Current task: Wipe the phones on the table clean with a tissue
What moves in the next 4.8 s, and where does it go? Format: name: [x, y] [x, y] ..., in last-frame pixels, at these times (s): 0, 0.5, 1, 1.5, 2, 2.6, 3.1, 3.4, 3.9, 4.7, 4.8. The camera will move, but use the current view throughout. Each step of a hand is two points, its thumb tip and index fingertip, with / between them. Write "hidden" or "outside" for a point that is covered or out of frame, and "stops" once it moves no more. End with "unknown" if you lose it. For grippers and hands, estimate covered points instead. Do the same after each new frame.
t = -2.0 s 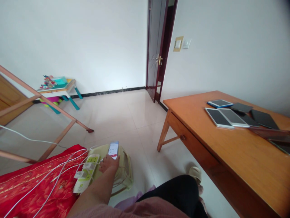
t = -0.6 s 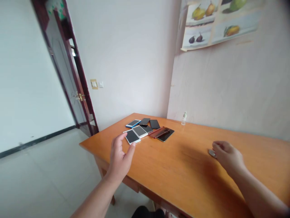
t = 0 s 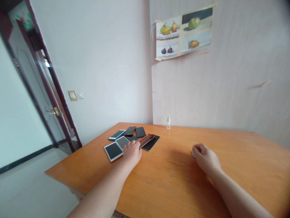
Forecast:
teal smartphone: [152, 143] [152, 143] [152, 143] [152, 143] [152, 141] [169, 152] [168, 154] [168, 154] [171, 153] [182, 185] [182, 185]
translucent brown phone case: [145, 141] [138, 132] [131, 136] [135, 135] [135, 139] [135, 139] [137, 138] [151, 141] [149, 143] stops
left hand: [140, 149]/[140, 148] [133, 141]/[134, 142] [129, 143]/[130, 145] [143, 144]/[141, 143] [153, 148]/[147, 144] [175, 163]/[164, 153] [136, 146]/[136, 145] [149, 147]/[148, 147] [177, 167]/[167, 153] [174, 153]/[170, 152] [180, 157]/[176, 159]
right hand: [194, 148]/[194, 152] [192, 150]/[192, 154] [192, 149]/[192, 153] [191, 149]/[190, 152] [189, 149]/[189, 152] [189, 149]/[189, 152] [190, 148]/[188, 151] [190, 148]/[188, 151] [197, 145]/[196, 146] [187, 149]/[186, 149] [185, 151]/[185, 149]

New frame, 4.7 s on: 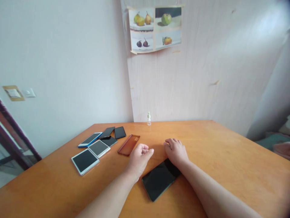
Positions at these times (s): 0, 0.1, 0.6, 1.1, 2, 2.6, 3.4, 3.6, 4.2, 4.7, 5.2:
teal smartphone: [161, 179] [161, 179] [166, 170] [144, 162] [149, 150] [150, 151] [152, 154] [152, 154] [152, 157] [149, 157] [151, 155]
white tissue: [172, 147] [172, 147] [172, 147] [172, 147] [172, 147] [172, 147] [158, 150] [158, 150] [151, 149] [142, 153] [131, 159]
left hand: [154, 150]/[150, 150] [159, 153]/[156, 155] [164, 184]/[164, 167] [147, 152]/[145, 158] [144, 141]/[152, 151] [150, 156]/[146, 148] [156, 164]/[149, 155] [157, 166]/[149, 151] [159, 172]/[148, 156] [151, 172]/[146, 155] [151, 171]/[146, 154]
right hand: [166, 143]/[165, 143] [164, 145]/[164, 143] [167, 143]/[166, 141] [168, 138]/[166, 143] [164, 139]/[164, 143] [177, 135]/[176, 137] [164, 149]/[161, 150] [165, 149]/[162, 150] [159, 156]/[156, 151] [155, 165]/[150, 156] [153, 169]/[146, 160]

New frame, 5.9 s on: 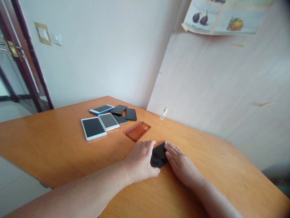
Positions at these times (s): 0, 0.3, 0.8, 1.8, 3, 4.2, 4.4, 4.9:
teal smartphone: [160, 155] [160, 155] [162, 158] [162, 156] [164, 157] [169, 154] [165, 155] [165, 156]
white tissue: [168, 144] [161, 145] [168, 143] [172, 147] [171, 144] [160, 152] [178, 146] [178, 151]
right hand: [166, 155]/[162, 146] [163, 157]/[157, 147] [166, 153]/[162, 144] [165, 161]/[166, 149] [166, 155]/[163, 146] [161, 165]/[156, 151] [168, 158]/[169, 147] [167, 165]/[168, 154]

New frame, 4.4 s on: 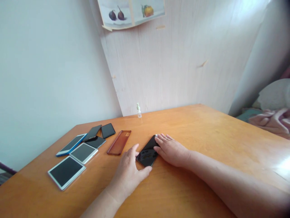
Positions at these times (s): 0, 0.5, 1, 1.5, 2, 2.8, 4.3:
white tissue: [157, 136] [158, 141] [144, 156] [140, 152] [144, 145] [154, 140] [146, 134]
left hand: [148, 167]/[139, 146] [148, 167]/[140, 147] [147, 167]/[140, 147] [147, 167]/[139, 146] [147, 166]/[138, 145] [150, 167]/[146, 157] [141, 156]/[142, 159]
right hand: [153, 152]/[152, 141] [154, 159]/[153, 148] [149, 168]/[143, 159] [147, 162]/[139, 156] [149, 154]/[142, 148] [158, 149]/[150, 147] [153, 149]/[144, 137]

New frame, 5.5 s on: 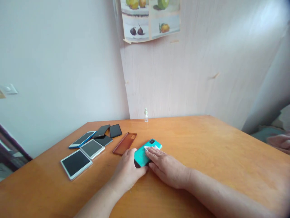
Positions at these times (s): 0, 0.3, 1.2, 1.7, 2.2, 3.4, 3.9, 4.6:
teal smartphone: [146, 153] [147, 154] [149, 159] [150, 160] [152, 156] [151, 158] [151, 159] [154, 156]
white tissue: [148, 148] [156, 143] [155, 144] [154, 145] [141, 157] [163, 145] [159, 147] [142, 157]
left hand: [145, 166]/[141, 156] [146, 169]/[139, 158] [149, 174]/[142, 165] [149, 174]/[143, 167] [148, 175]/[141, 149] [148, 174]/[145, 165] [148, 174]/[145, 165] [146, 173]/[144, 155]
right hand: [151, 165]/[146, 151] [155, 157]/[153, 146] [155, 157]/[152, 148] [155, 156]/[152, 147] [148, 169]/[141, 159] [161, 164]/[159, 150] [159, 164]/[156, 152] [150, 167]/[143, 158]

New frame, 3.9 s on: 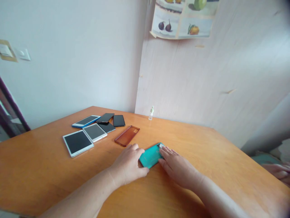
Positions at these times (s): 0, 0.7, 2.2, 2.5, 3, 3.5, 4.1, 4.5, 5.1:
teal smartphone: [152, 156] [155, 153] [153, 155] [156, 153] [157, 154] [154, 155] [152, 156] [152, 156] [158, 152]
white tissue: [162, 146] [144, 152] [167, 146] [151, 155] [147, 160] [159, 149] [158, 143] [158, 142] [143, 152]
left hand: [147, 169]/[145, 160] [146, 167]/[146, 150] [146, 168]/[146, 155] [147, 166]/[147, 156] [145, 160]/[149, 154] [145, 161]/[149, 154] [151, 171]/[148, 157] [150, 170]/[148, 157] [147, 168]/[146, 143]
right hand: [159, 162]/[157, 150] [151, 163]/[144, 153] [159, 163]/[161, 151] [148, 178]/[149, 157] [144, 192]/[145, 162] [152, 169]/[154, 154] [154, 156]/[153, 145] [155, 154]/[153, 144] [148, 166]/[142, 154]

